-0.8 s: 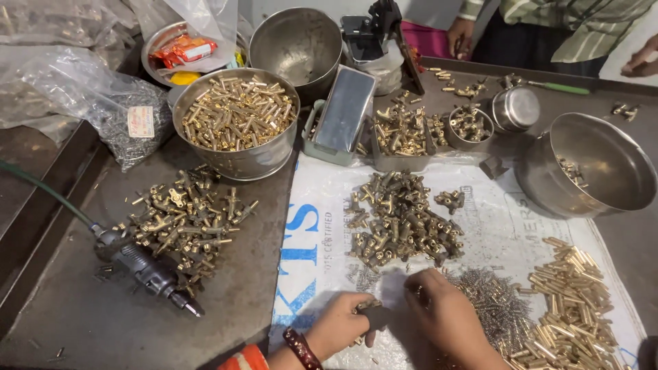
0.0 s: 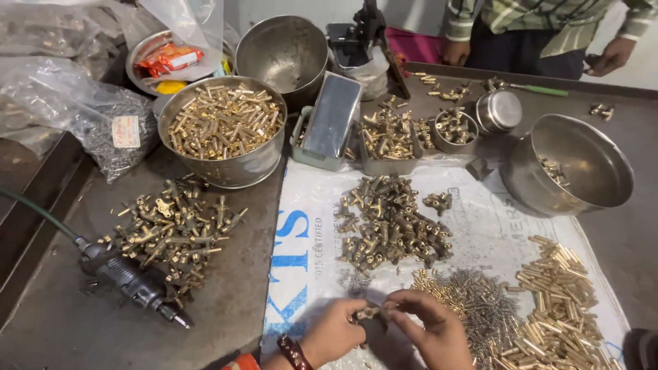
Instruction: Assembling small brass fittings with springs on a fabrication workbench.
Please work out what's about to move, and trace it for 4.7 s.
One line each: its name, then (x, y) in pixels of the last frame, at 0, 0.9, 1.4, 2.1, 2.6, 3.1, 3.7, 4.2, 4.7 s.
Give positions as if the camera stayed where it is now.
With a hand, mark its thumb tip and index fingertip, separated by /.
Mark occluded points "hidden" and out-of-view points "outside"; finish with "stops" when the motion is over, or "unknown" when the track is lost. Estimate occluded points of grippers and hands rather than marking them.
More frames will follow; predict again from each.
right hand: (394, 315)/(393, 298) (528, 289)/(537, 278) (553, 318)/(559, 310) (395, 324)/(385, 303) (405, 312)/(401, 297) (400, 317)/(397, 293) (394, 315)/(388, 303) (399, 309)/(393, 300) (387, 311)/(381, 299)

